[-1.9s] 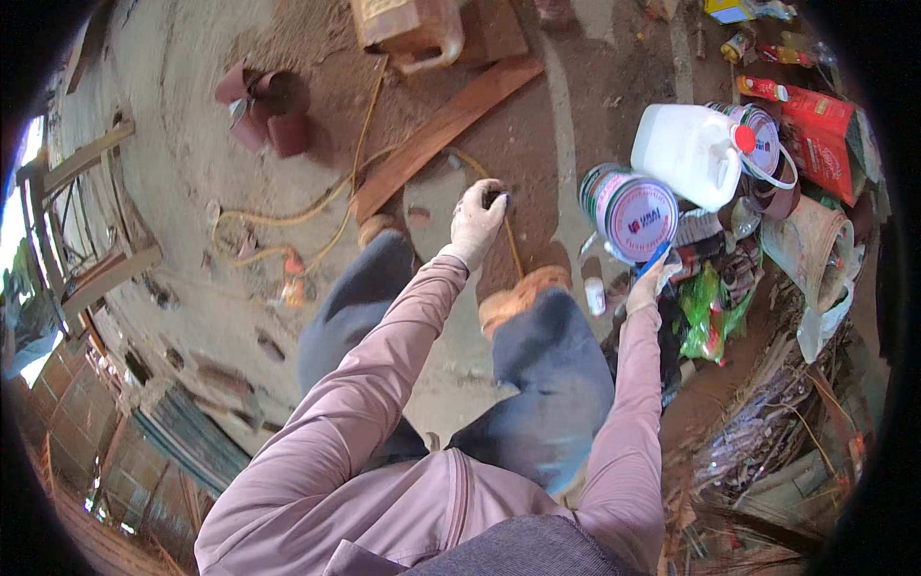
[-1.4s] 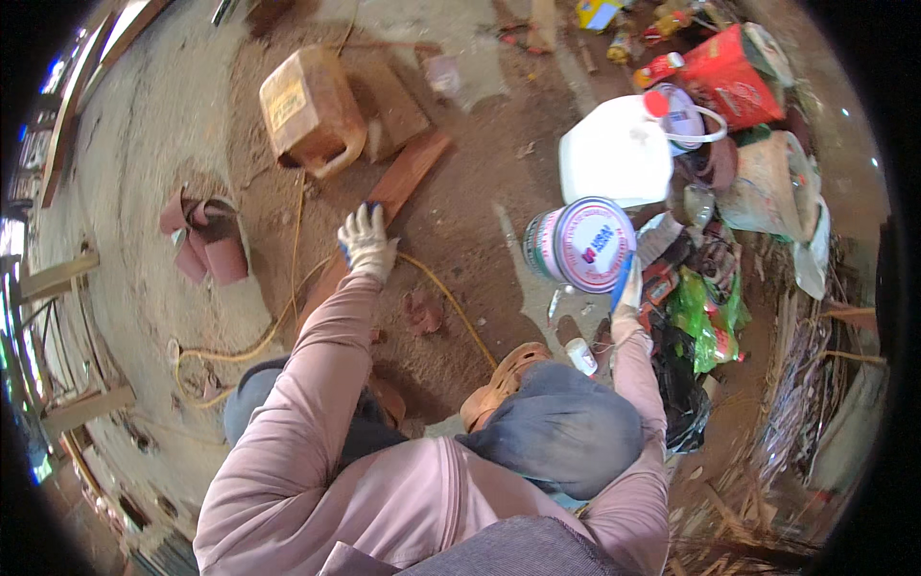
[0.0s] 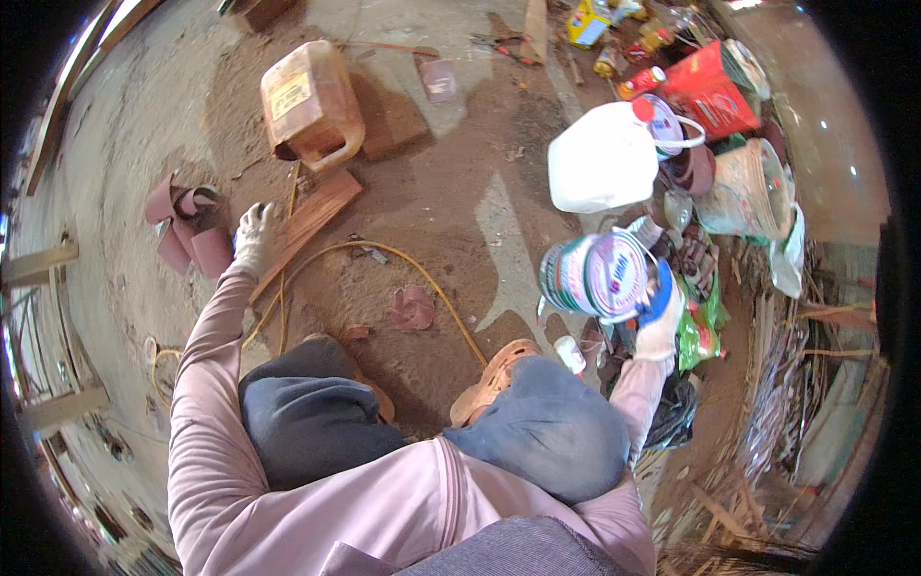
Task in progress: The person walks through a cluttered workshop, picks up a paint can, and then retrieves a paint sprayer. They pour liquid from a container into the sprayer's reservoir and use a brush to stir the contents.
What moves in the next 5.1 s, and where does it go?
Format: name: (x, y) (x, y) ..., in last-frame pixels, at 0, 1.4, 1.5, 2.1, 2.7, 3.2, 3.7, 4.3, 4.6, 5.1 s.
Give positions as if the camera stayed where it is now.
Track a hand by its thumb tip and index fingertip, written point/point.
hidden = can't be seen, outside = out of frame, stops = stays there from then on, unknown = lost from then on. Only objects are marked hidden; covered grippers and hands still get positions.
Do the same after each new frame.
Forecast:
green and white paint can: (596, 275) (613, 293) stops
reddish wooden plank: (299, 230) (272, 266) stops
left hand: (278, 236)/(270, 204) (461, 536)/(460, 498) (355, 521)/(364, 462) outside outside outside outside outside (677, 21)/(682, 26) (671, 32)/(665, 31)
right hand: (665, 270)/(654, 265) (564, 468)/(564, 454) (565, 473)/(570, 463) (727, 374)/(704, 396) (754, 40)/(739, 43) outside outside unknown

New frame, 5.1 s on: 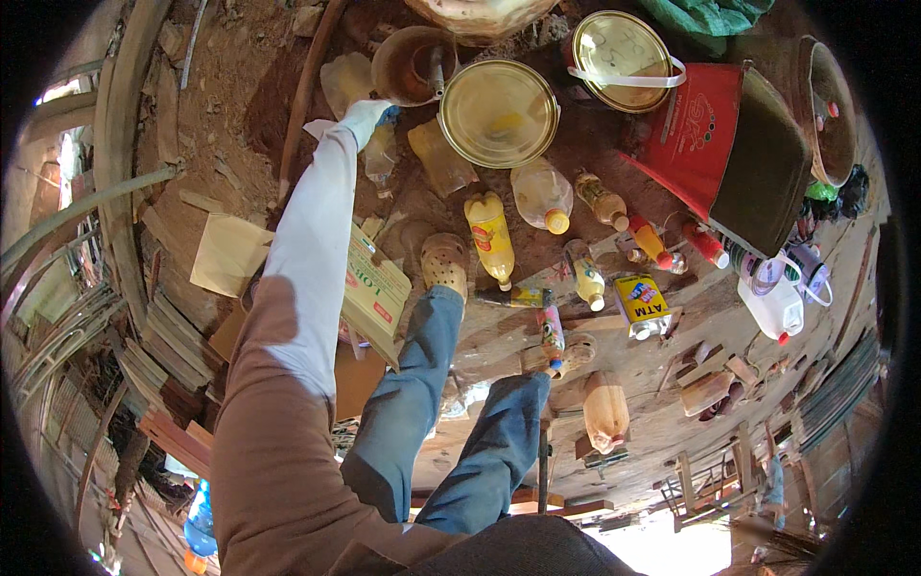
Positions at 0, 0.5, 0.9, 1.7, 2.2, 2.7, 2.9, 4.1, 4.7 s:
stained plastic pitcher: (414, 66) (377, 106) (386, 237) (698, 535) (784, 512) (827, 449) (839, 440) (811, 425) (767, 376)
metal spray gun: (435, 69) (385, 101) (402, 247) (698, 540) (786, 505) (831, 461) (845, 450) (817, 410) (770, 362)
left hand: (393, 102)/(393, 110) (373, 157)/(373, 149) (365, 288)/(369, 269) (637, 548)/(647, 536) (754, 525)/(761, 513) (785, 479)/(787, 471) (799, 469)/(804, 455) (807, 427)/(802, 422) (770, 378)/(762, 374)
right hand: (507, 518)/(502, 517) (509, 507)/(505, 507) (513, 503)/(506, 506) (553, 520)/(548, 516) (587, 513)/(583, 511) (764, 489)/(762, 485) (807, 474)/(807, 468) (827, 426)/(824, 417) (820, 404)/(817, 396)

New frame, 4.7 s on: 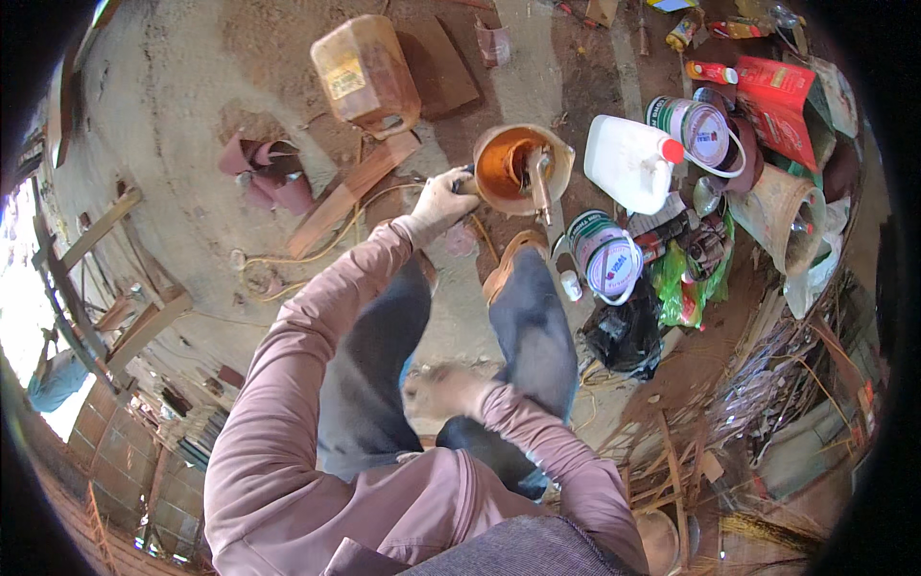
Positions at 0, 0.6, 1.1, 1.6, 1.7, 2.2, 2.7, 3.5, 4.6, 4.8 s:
stained plastic pitcher: (521, 170) (520, 129) stops
metal spray gun: (538, 179) (523, 140) (518, 138) (521, 134) (526, 135) (524, 140) (523, 140) (542, 139) (501, 139) (506, 155)
brown stained jerrycan: (366, 76) (366, 76) (366, 76) (358, 67) (348, 49) (333, 38) (327, 47) stops
left hand: (477, 200)/(477, 180) (501, 154)/(496, 143) (482, 165)/(471, 133) (388, 113)/(404, 102) (364, 91)/(374, 72) (315, 87)/(325, 70) (415, 121)/(419, 104) (466, 117)/(459, 105) (400, 205)/(398, 192) (428, 269)/(421, 245)
right hand: (416, 414)/(415, 395) (506, 259)/(513, 231) (542, 139)/(563, 124) (547, 132)/(561, 121) (549, 133)/(563, 124) (550, 142)/(563, 135) (550, 143)/(559, 132) (585, 149)/(589, 138) (549, 147)/(552, 124) (549, 165)/(556, 141)

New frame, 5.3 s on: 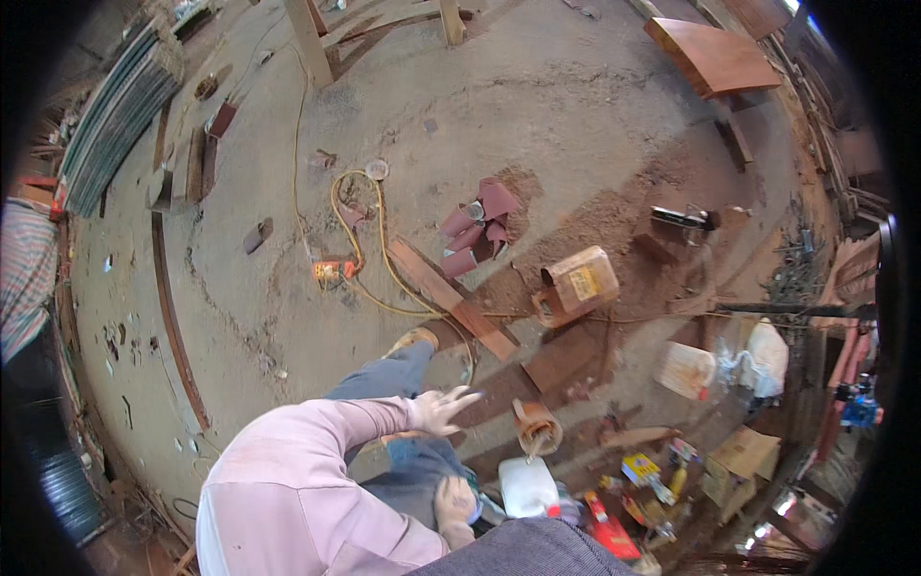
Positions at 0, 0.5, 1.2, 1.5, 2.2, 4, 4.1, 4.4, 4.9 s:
left hand: (453, 432)/(472, 394) (280, 282)/(279, 252) outside outside outside outside outside outside outside
right hand: (441, 484)/(447, 488) (481, 432)/(495, 439) (607, 160)/(598, 173) outside outside outside outside outside outside

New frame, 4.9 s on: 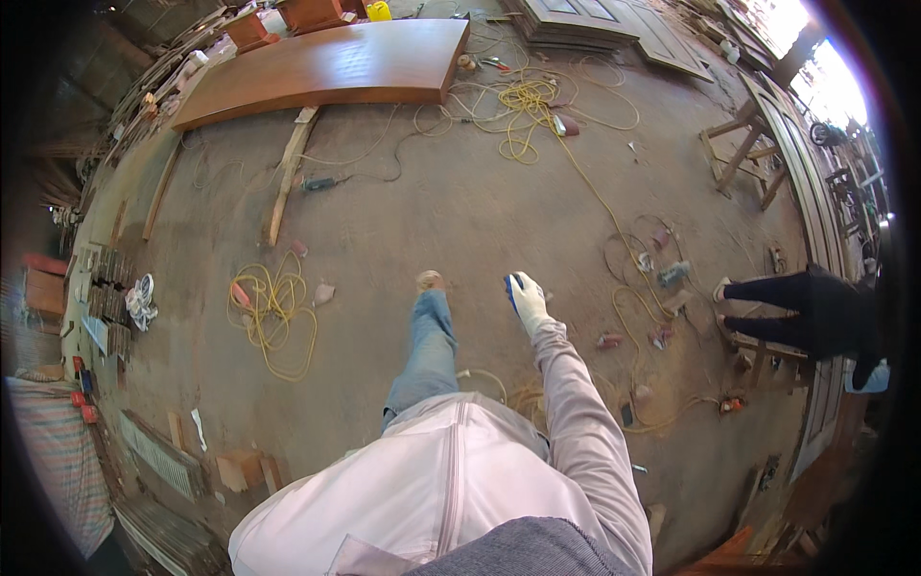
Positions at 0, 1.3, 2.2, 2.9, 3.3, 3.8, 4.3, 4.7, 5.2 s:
green-handled paintbrush: (502, 65) (502, 65) (520, 69) (513, 114) (514, 131) (514, 278) (484, 428) (545, 474) (557, 561)
wire brush with red handle: (492, 65) (492, 65) (513, 68) (505, 121) (503, 131) (436, 243) (394, 420) (391, 512) (358, 516)
left hand: (366, 438)/(364, 437) (517, 77)/(516, 79) (508, 66)/(507, 69) (469, 72)/(474, 73) (505, 137)/(496, 144) (517, 262)/(502, 260) (493, 414)/(487, 412) (541, 473)/(538, 469) (519, 556)/(526, 548)
right hand: (509, 282)/(509, 284) (518, 58)/(522, 60) (508, 73)/(518, 78) (497, 120)/(496, 118) (493, 127)/(491, 126) (429, 227)/(441, 216) (383, 405)/(395, 394) (385, 505)/(387, 498) (362, 515)/(361, 511)

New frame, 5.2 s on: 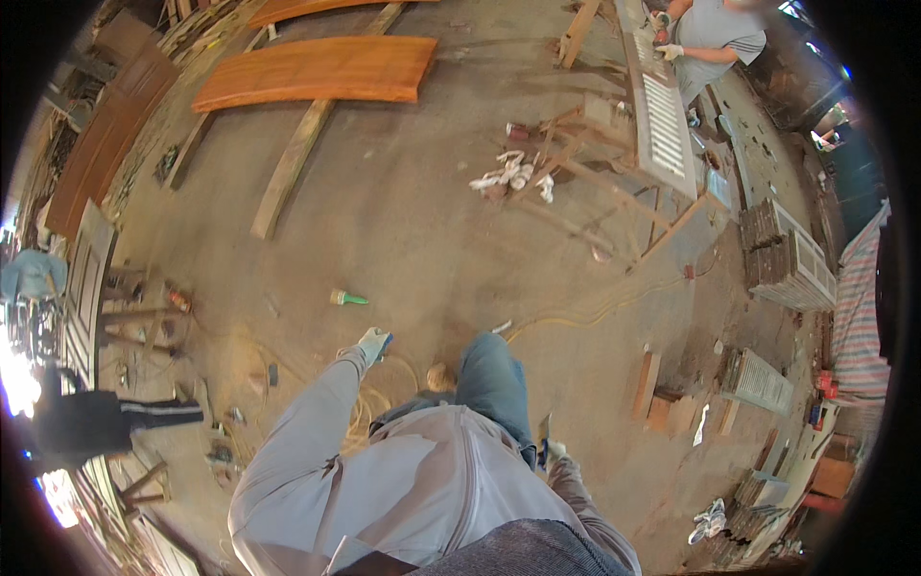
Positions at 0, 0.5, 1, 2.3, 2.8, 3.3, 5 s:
wire brush with red handle: (545, 439) (527, 210) (522, 83) outside outside outside outside
left hand: (388, 332)/(380, 331) (354, 203)/(355, 207) (374, 94)/(373, 95) outside outside outside outside
right hand: (541, 439)/(540, 444) (527, 207)/(527, 218) (521, 83)/(524, 90) outside outside outside outside

